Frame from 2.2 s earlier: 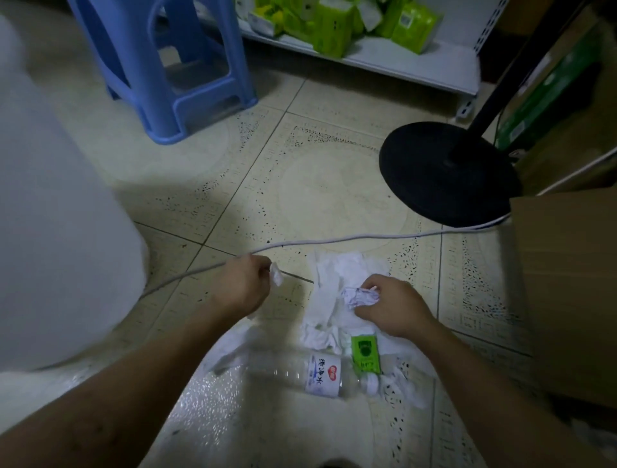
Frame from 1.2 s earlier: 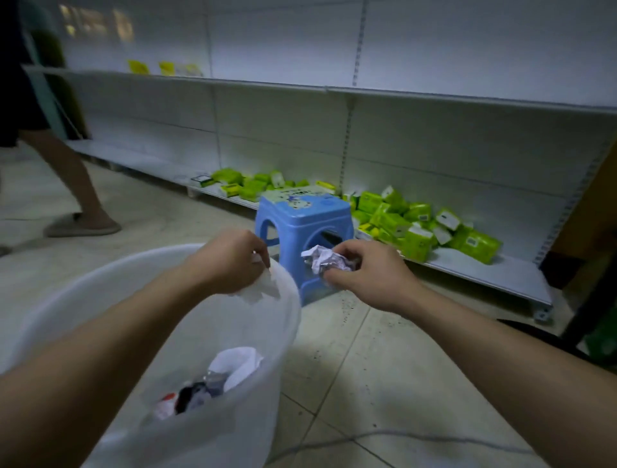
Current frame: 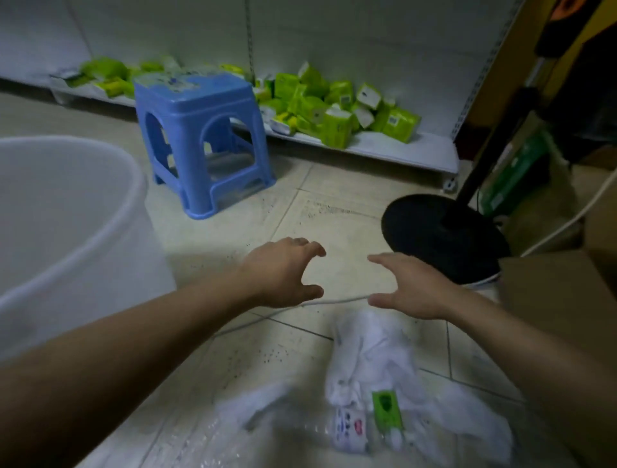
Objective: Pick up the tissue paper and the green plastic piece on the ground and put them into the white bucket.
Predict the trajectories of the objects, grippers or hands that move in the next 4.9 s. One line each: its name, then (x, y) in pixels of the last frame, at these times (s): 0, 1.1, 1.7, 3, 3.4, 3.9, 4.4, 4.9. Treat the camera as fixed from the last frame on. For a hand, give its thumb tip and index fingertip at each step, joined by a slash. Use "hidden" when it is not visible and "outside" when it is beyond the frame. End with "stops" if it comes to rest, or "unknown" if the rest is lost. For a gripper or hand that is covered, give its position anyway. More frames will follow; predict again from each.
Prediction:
white tissue: (344, 367) (354, 357) (317, 335) (288, 241) (101, 139) outside hidden hidden
white tissue with plastic frame: (384, 367) (382, 368) (366, 351) (332, 234) (168, 113) outside stops
left hand: (326, 287)/(325, 247) (333, 347)/(327, 352) (293, 313)/(298, 318) (268, 209)/(278, 215) (62, 99)/(96, 111) outside (222, 209)/(220, 158) (337, 325)/(333, 299)
right hand: (364, 299)/(367, 251) (388, 358)/(386, 361) (374, 330)/(373, 334) (346, 234)/(351, 234) (223, 117)/(198, 108) (24, 176)/(35, 130) (244, 205)/(246, 145) (369, 335)/(371, 303)

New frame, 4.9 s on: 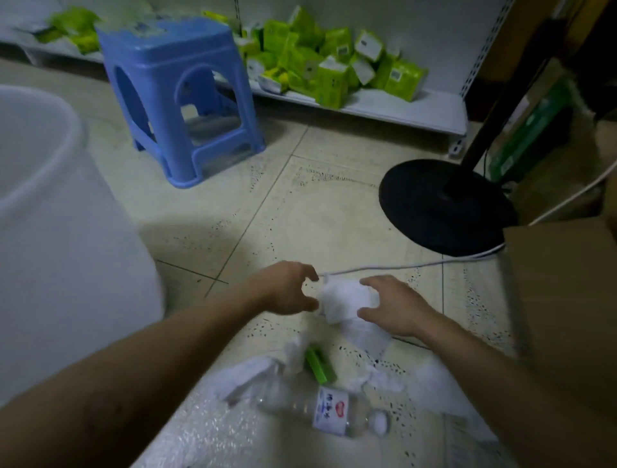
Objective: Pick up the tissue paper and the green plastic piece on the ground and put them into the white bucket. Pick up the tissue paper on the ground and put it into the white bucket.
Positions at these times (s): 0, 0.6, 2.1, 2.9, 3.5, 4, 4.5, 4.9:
flat white tissue: (344, 299) (354, 314) (210, 163) outside hidden hidden hidden hidden
white tissue: (439, 388) (451, 361) hidden hidden hidden hidden hidden hidden
left hand: (320, 302)/(317, 273) (352, 327)/(348, 301) (186, 121)/(185, 129) outside (343, 237)/(344, 197) outside/(532, 461) outside outside
right hand: (356, 311)/(361, 277) (418, 377)/(438, 344) (284, 149)/(268, 129) outside (342, 248)/(368, 190) outside outside outside

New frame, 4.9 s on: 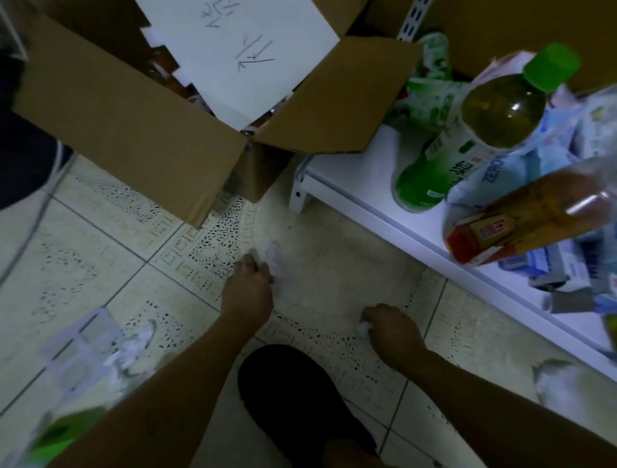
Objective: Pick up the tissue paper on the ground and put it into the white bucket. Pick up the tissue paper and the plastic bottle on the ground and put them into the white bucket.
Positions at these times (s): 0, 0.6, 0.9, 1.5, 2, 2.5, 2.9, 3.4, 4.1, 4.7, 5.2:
thin white tissue: (271, 262) (341, 314) (466, 390) (462, 415) (344, 382) hidden hidden hidden hidden hidden hidden
white tissue: (364, 329) (390, 337) outside (519, 394) (394, 370) hidden hidden hidden hidden hidden hidden
crumpled white tissue: (561, 388) (561, 388) (561, 388) (560, 382) (390, 356) hidden hidden hidden hidden hidden hidden
left hand: (265, 283)/(264, 267) (338, 334)/(329, 325) (453, 392)/(455, 385) (464, 415)/(457, 424) (341, 393)/(333, 397) unknown
right hand: (370, 325)/(363, 324) (383, 344)/(378, 331) outside (536, 408)/(541, 394) (405, 383)/(400, 349) unknown

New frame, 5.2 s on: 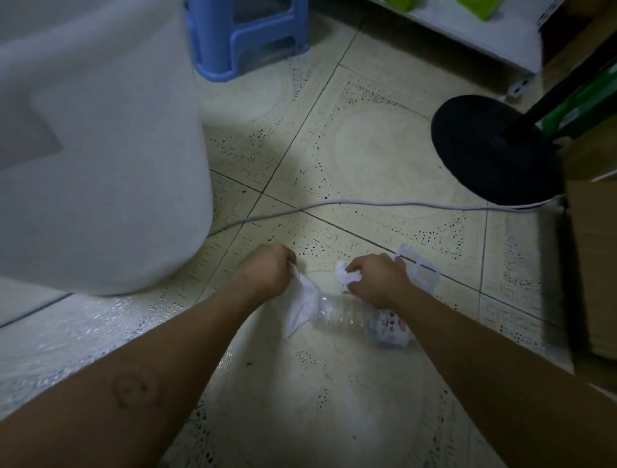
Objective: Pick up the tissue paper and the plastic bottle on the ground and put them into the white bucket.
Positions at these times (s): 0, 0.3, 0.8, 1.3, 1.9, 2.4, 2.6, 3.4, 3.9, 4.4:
long white tissue: (301, 301) (313, 251) (370, 116) outside (31, 29) hidden hidden hidden hidden hidden
small crumpled tissue: (345, 276) (357, 239) (446, 108) outside outside hidden hidden hidden hidden hidden
clear plastic bottle: (366, 322) (366, 322) (366, 322) (366, 322) (366, 322) (366, 322) (366, 322) (312, 271) outside outside
small green box: (379, 292) (379, 292) (379, 292) (379, 292) (379, 292) (379, 292) (379, 292) (386, 284) (420, 101) outside
left hand: (282, 264)/(295, 272) (310, 227)/(295, 228) (393, 88)/(373, 111) outside outside (395, 229)/(415, 172) (367, 304)/(386, 256) (279, 301)/(285, 252) (367, 103)/(338, 28) outside
right hand: (350, 279)/(347, 267) (358, 239)/(358, 234) (444, 103)/(436, 128) outside outside (443, 245)/(451, 188) (426, 284)/(427, 242) (386, 280)/(394, 282) (415, 115)/(415, 106) outside

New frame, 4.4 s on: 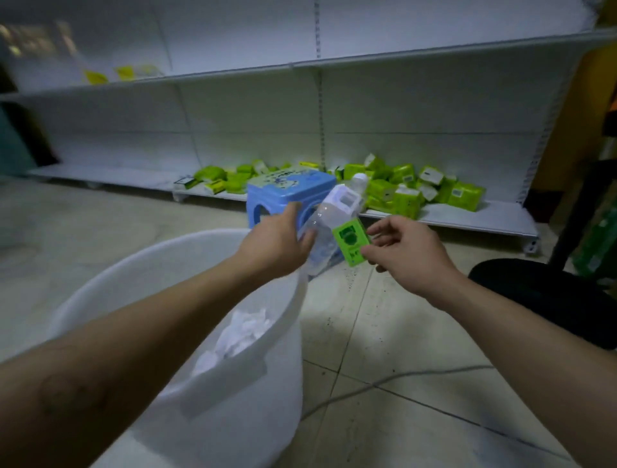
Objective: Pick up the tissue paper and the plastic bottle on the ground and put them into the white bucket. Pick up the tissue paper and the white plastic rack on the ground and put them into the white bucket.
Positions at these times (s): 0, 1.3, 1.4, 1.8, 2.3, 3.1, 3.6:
clear plastic bottle: (333, 217) hidden hidden hidden hidden hidden (237, 342)
white plastic rack: (514, 457) (514, 457) (514, 457) (514, 457) (517, 454) (478, 363) (351, 263)
twisted white tissue scrap: outside outside outside outside outside (520, 362) (406, 244)
left hand: (314, 227)/(302, 201) (455, 327)/(445, 284) (482, 346)/(469, 305) (508, 454)/(505, 414) outside/(522, 464) (477, 362)/(461, 374) (344, 242)/(336, 250)
right hand: (361, 250)/(367, 238) (475, 352)/(481, 300) (514, 378)/(516, 324) outside/(547, 449) outside (527, 358)/(511, 356) (403, 239)/(398, 237)

